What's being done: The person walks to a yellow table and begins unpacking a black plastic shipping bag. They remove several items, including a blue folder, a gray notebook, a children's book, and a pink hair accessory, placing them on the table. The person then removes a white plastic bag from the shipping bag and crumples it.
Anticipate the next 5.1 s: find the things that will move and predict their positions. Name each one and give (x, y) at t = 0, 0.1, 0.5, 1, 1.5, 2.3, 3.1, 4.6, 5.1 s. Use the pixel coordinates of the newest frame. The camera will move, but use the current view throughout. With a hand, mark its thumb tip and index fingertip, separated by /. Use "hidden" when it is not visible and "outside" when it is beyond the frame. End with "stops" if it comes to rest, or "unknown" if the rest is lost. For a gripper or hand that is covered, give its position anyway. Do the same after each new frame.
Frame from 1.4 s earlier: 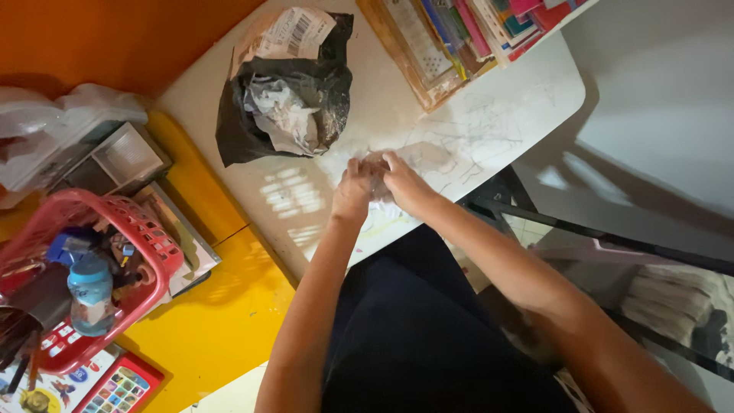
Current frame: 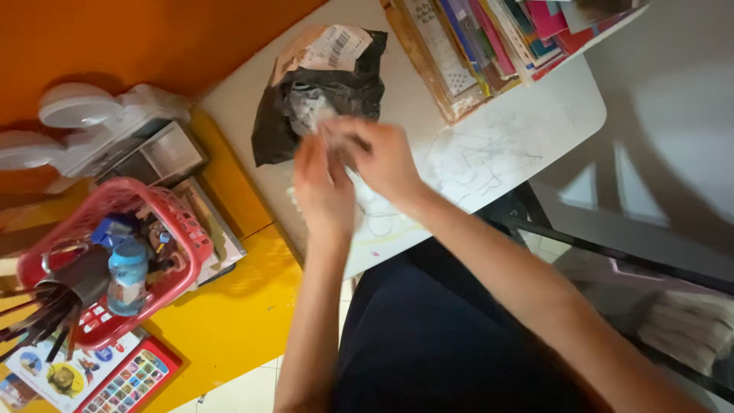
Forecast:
black plastic shipping bag: (321, 86) (321, 86) (321, 86) (307, 70) (308, 75) (310, 82) (320, 87) stops
crumpled white plastic wrapping: (335, 138) (325, 123) (307, 110) (304, 102) (300, 104) (303, 106) (284, 136) (316, 111) (316, 111)
small clear plastic scrap: hidden hidden hidden hidden hidden hidden hidden (430, 191) (319, 111)
left hand: (331, 157)/(325, 128) (312, 140)/(306, 105) (304, 113)/(292, 102) (296, 113)/(286, 111) (295, 117)/(284, 117) (298, 120)/(289, 119) (274, 147)/(271, 123) (417, 202)/(419, 184) (336, 136)/(339, 119)
right hand: (347, 143)/(331, 125) (331, 120)/(315, 93) (339, 131)/(310, 93) (341, 135)/(307, 97) (343, 141)/(305, 97) (335, 142)/(304, 103) (378, 117)/(358, 95) (456, 195)/(447, 183) (427, 148)/(423, 135)

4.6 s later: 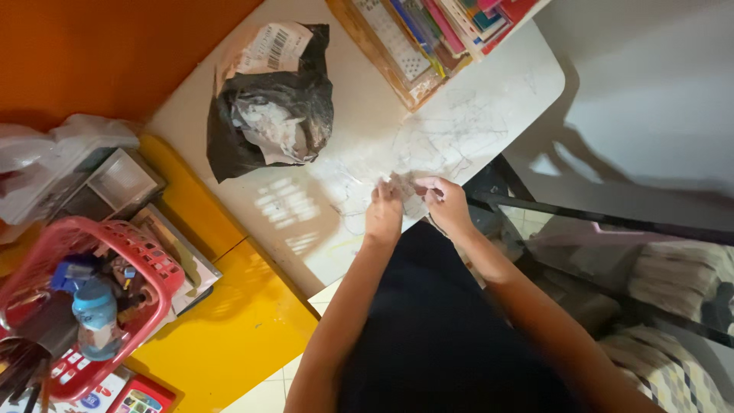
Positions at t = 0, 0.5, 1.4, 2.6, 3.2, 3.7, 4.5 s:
black plastic shipping bag: (272, 101) (272, 101) (268, 91) (180, 399) outside outside outside
small clear plastic scrap: (404, 190) (277, 123) hidden hidden hidden hidden hidden
left hand: (392, 202)/(393, 184) (297, 147)/(299, 129) (290, 153)/(283, 133) (195, 407)/(189, 405) outside outside outside
right hand: (429, 191)/(419, 181) (391, 148)/(386, 136) (324, 81)/(298, 67) (210, 399)/(170, 401) outside outside outside

